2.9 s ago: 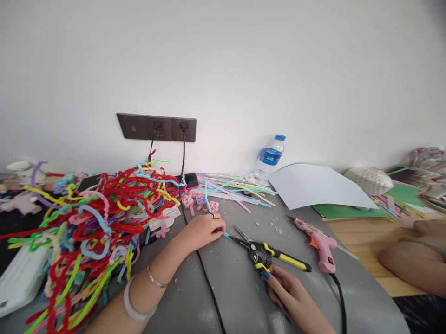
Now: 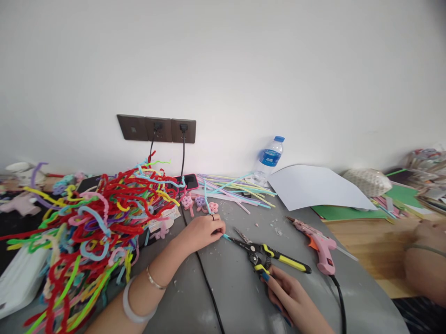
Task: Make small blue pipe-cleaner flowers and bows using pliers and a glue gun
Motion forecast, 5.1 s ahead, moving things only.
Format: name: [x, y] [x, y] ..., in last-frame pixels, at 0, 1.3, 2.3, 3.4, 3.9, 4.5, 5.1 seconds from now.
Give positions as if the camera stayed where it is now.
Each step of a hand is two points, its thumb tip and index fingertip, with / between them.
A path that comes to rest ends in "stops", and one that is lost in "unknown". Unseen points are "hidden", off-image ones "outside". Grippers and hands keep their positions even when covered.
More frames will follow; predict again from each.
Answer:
short blue pipe-cleaner piece: [226, 238] [227, 237] [226, 237] [227, 237] [226, 237] [226, 237] [227, 222]
left hand: [219, 232]/[222, 236] [219, 232]/[222, 237] [219, 232]/[222, 236] [219, 232]/[222, 236] [219, 232]/[222, 236] [216, 234]/[220, 238] [217, 220]/[222, 222]

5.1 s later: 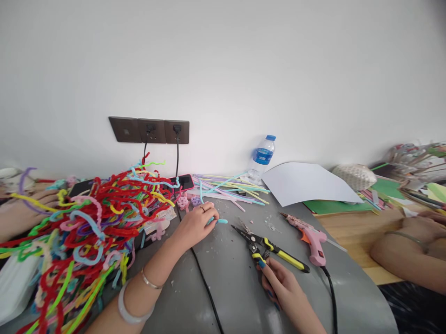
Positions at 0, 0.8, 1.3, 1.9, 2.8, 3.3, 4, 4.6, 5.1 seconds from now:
black and yellow pliers: [259, 244] [258, 244] [259, 244] [259, 244] [275, 246] [296, 249] [272, 250] [252, 241] [252, 243]
short blue pipe-cleaner piece: [222, 221] [192, 188] [217, 206] [215, 205] [214, 204] [215, 204] [218, 208] [223, 211] [224, 212]
left hand: [212, 219]/[217, 221] [190, 191]/[187, 190] [208, 209]/[211, 208] [205, 209]/[208, 210] [206, 207]/[207, 206] [207, 208]/[208, 208] [211, 209]/[215, 207] [215, 212]/[217, 212] [215, 213]/[218, 211]
right hand: [260, 261]/[262, 276] [258, 258]/[261, 272] [260, 258]/[261, 273] [260, 258]/[260, 272] [264, 268]/[265, 274] [286, 270]/[278, 253] [259, 258]/[259, 247] [247, 250]/[255, 238] [247, 250]/[255, 239]

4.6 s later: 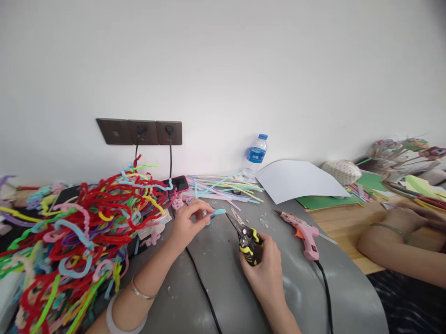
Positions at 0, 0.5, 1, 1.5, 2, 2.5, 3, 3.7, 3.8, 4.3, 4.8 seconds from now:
black and yellow pliers: [248, 240] [249, 242] [247, 241] [248, 242] [248, 242] [251, 235] [255, 232] [243, 227] [243, 227] [240, 226] [239, 225]
short blue pipe-cleaner piece: [218, 212] [219, 213] [221, 213] [221, 216] [219, 215] [220, 215] [215, 209] [211, 205] [211, 205] [216, 219] [213, 241]
left hand: [210, 214]/[213, 214] [210, 215]/[214, 213] [213, 216]/[215, 213] [213, 218]/[216, 216] [212, 217]/[215, 217] [211, 216]/[215, 216] [206, 209]/[208, 207] [204, 208]/[205, 207] [204, 207]/[205, 206] [209, 218]/[210, 220] [205, 241]/[207, 243]
right hand: [243, 250]/[251, 237] [244, 250]/[251, 239] [243, 249]/[252, 237] [241, 249]/[250, 239] [241, 248]/[248, 239] [245, 244]/[252, 238] [245, 238]/[252, 234] [243, 235]/[250, 223] [242, 235]/[248, 222] [242, 236]/[245, 219] [244, 236]/[244, 219]

